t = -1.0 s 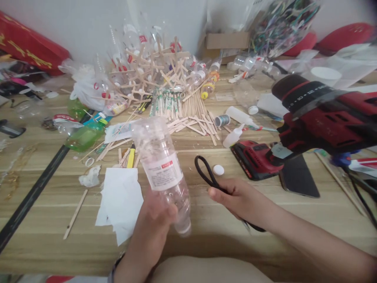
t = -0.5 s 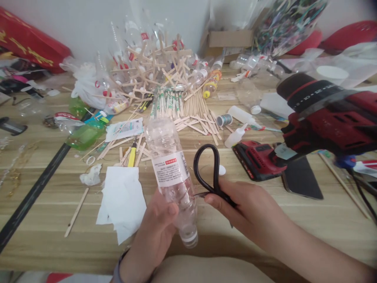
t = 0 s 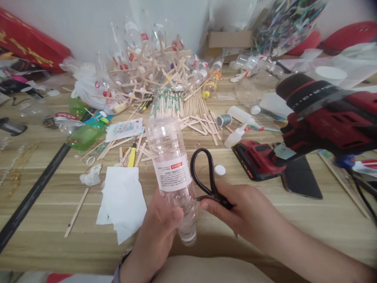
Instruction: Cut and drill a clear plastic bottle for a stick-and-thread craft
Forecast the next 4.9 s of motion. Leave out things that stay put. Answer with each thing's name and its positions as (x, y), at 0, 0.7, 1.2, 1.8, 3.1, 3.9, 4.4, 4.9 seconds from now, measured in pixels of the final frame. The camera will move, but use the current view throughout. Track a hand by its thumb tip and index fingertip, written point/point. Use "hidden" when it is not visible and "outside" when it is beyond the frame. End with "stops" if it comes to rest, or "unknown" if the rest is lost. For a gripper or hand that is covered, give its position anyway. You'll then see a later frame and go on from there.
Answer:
clear plastic bottle with red and white label: (174, 177) (177, 176) (170, 175) (172, 174) (171, 173) (175, 185) (177, 186) (179, 188)
large black scissors: (214, 197) (223, 207) (217, 201) (218, 204) (217, 200) (219, 186) (220, 192) (211, 194)
left hand: (182, 204)/(183, 176) (196, 218)/(182, 181) (187, 207)/(179, 170) (192, 212)/(177, 180) (187, 212)/(178, 179) (168, 190)/(183, 188) unknown
right hand: (199, 198)/(213, 205) (196, 199)/(227, 216) (200, 196)/(221, 211) (195, 193)/(221, 209) (195, 197)/(219, 211) (211, 191)/(218, 202) (223, 180)/(213, 181) (216, 175)/(219, 185)

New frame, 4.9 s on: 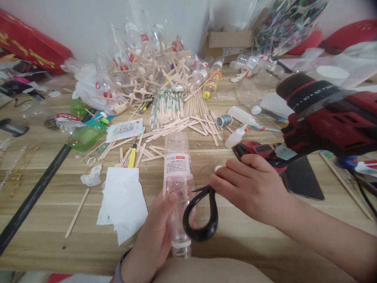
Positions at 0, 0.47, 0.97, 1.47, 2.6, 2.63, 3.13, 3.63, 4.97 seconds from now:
clear plastic bottle with red and white label: (178, 189) (177, 187) (173, 172) (149, 165) (160, 221) (160, 227) (171, 216) (167, 187) (180, 202)
large black scissors: (211, 195) (212, 185) (211, 187) (225, 180) (231, 172) (231, 173) (223, 163) (222, 182) hidden
left hand: (177, 188)/(189, 188) (172, 190)/(185, 192) (173, 187)/(176, 176) (180, 186)/(162, 162) (123, 195)/(120, 185) (119, 195)/(114, 185) (174, 225)/(188, 194) (163, 177)/(174, 172) (181, 204)/(180, 169)
right hand: (216, 176)/(219, 186) (207, 189)/(217, 199) (201, 192)/(216, 208) (214, 185)/(226, 201) (217, 186)/(210, 177) (218, 187)/(211, 178) (209, 176)/(208, 166) (213, 164)/(207, 178) unknown

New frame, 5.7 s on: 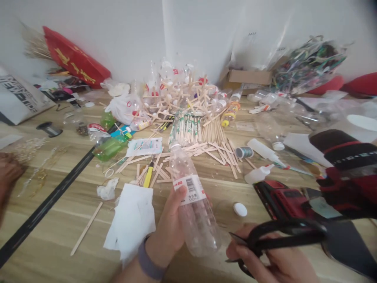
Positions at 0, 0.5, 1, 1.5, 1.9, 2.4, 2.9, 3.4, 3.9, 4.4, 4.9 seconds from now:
clear plastic bottle with red and white label: (192, 198) (182, 192) (181, 185) (181, 188) (183, 188) (185, 188) (184, 187) (184, 189) (182, 187) (183, 189) (185, 191)
large black scissors: (265, 242) (233, 241) (224, 238) (217, 254) (223, 258) (231, 259) (230, 243) (231, 242) (229, 244) (228, 262) (222, 260)
left hand: (186, 182)/(197, 190) (166, 173)/(186, 176) (178, 180)/(189, 179) (176, 193)/(192, 187) (182, 190)/(195, 186) (186, 188)/(196, 185) (187, 185)/(196, 186) (185, 183)/(195, 186) (190, 186)/(190, 183) (192, 191)/(191, 186) (192, 197)/(193, 191)
right hand: (235, 238)/(230, 250) (215, 236)/(214, 249) (213, 236)/(207, 240) (213, 246)/(199, 233) (213, 245)/(200, 234) (212, 240)/(202, 229) (215, 236)/(208, 235) (216, 234)/(206, 231) (217, 236)/(209, 241) (222, 243)/(208, 233) (226, 248)/(210, 233)

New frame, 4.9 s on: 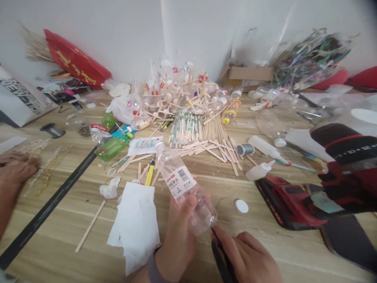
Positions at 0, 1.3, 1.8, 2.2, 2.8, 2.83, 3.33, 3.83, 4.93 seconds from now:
large black scissors: (222, 255) (228, 243) (224, 237) (223, 228) (209, 240) (208, 240) (222, 232) (222, 233) (224, 241)
left hand: (192, 194)/(193, 188) (195, 186)/(193, 183) (196, 186)/(191, 184) (196, 184)/(186, 180) (198, 186)/(188, 184) (199, 186)/(188, 184) (199, 187)/(189, 185) (198, 187)/(187, 184) (204, 192)/(191, 186)
right hand: (226, 243)/(210, 230) (212, 234)/(203, 228) (212, 226)/(206, 233) (211, 221)/(207, 232) (210, 223)/(203, 223) (211, 224)/(203, 224) (210, 222)/(202, 224) (209, 224)/(202, 224) (216, 230)/(208, 232)

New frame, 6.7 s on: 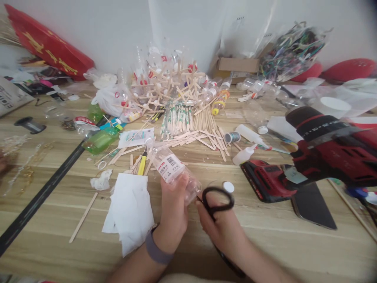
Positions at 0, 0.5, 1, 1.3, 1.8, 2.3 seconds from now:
large black scissors: (212, 209) (211, 210) (212, 212) (196, 216) (196, 213) (205, 202)

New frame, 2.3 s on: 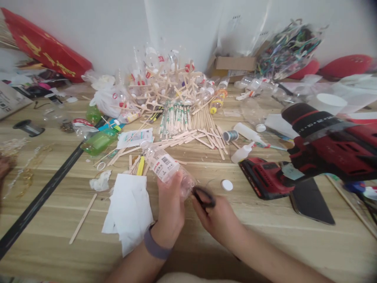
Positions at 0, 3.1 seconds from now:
large black scissors: (204, 200) (213, 216)

